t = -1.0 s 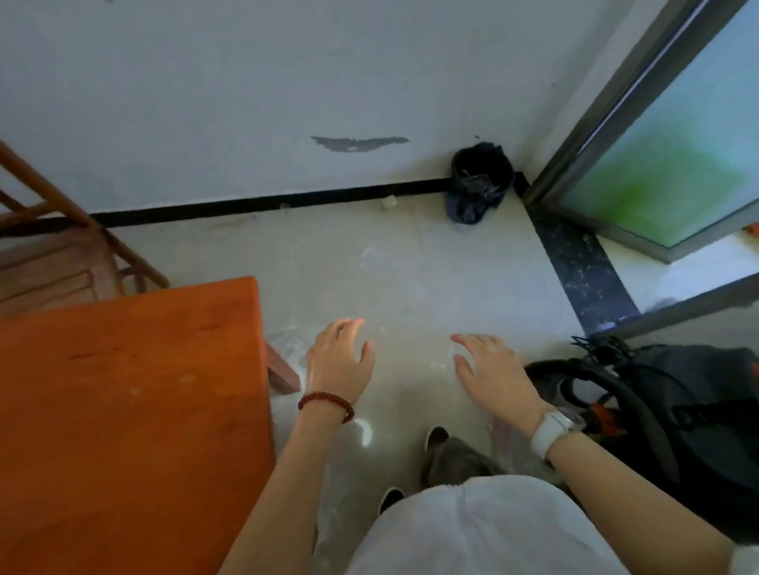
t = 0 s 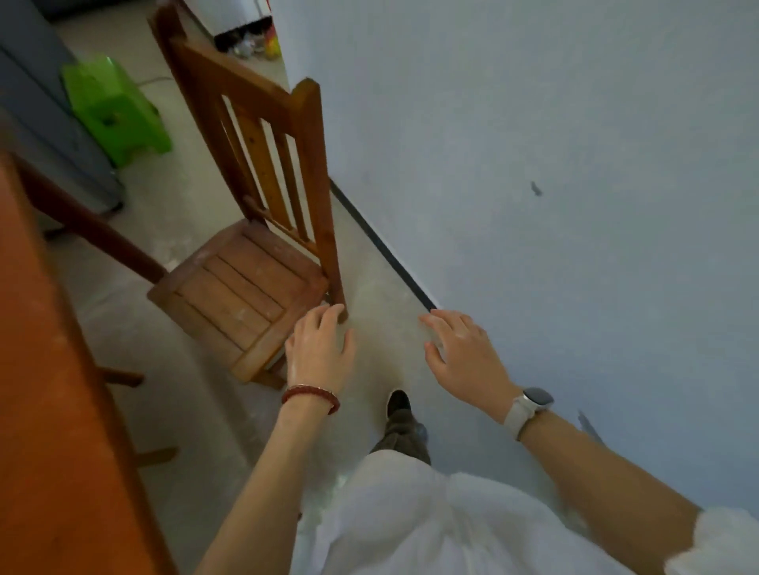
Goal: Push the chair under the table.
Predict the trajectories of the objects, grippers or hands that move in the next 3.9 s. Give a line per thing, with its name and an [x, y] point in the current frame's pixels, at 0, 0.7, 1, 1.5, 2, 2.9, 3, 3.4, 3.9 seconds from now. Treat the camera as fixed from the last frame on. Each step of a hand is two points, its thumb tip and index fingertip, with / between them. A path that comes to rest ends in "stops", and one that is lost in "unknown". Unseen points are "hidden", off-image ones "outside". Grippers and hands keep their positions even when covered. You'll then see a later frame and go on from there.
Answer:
wooden slat-back chair: [261, 243] [261, 243] [253, 242] [218, 284] [222, 307] [173, 313] [169, 315] [158, 326] [150, 332]
left hand: [350, 327]/[341, 304] [279, 66]/[218, 52] [260, 88]/[209, 62] [216, 168]/[167, 129] [184, 139]/[184, 179] [86, 145]/[89, 185] [76, 150]/[77, 188] [49, 163]/[49, 204] [28, 174]/[28, 214]
right hand: [428, 341]/[423, 317] [265, 20]/[249, 10] [220, 60]/[198, 59] [185, 133]/[156, 130] [182, 131]/[155, 132] [82, 136]/[57, 144] [71, 139]/[45, 148] [44, 151]/[19, 162] [19, 160]/outside

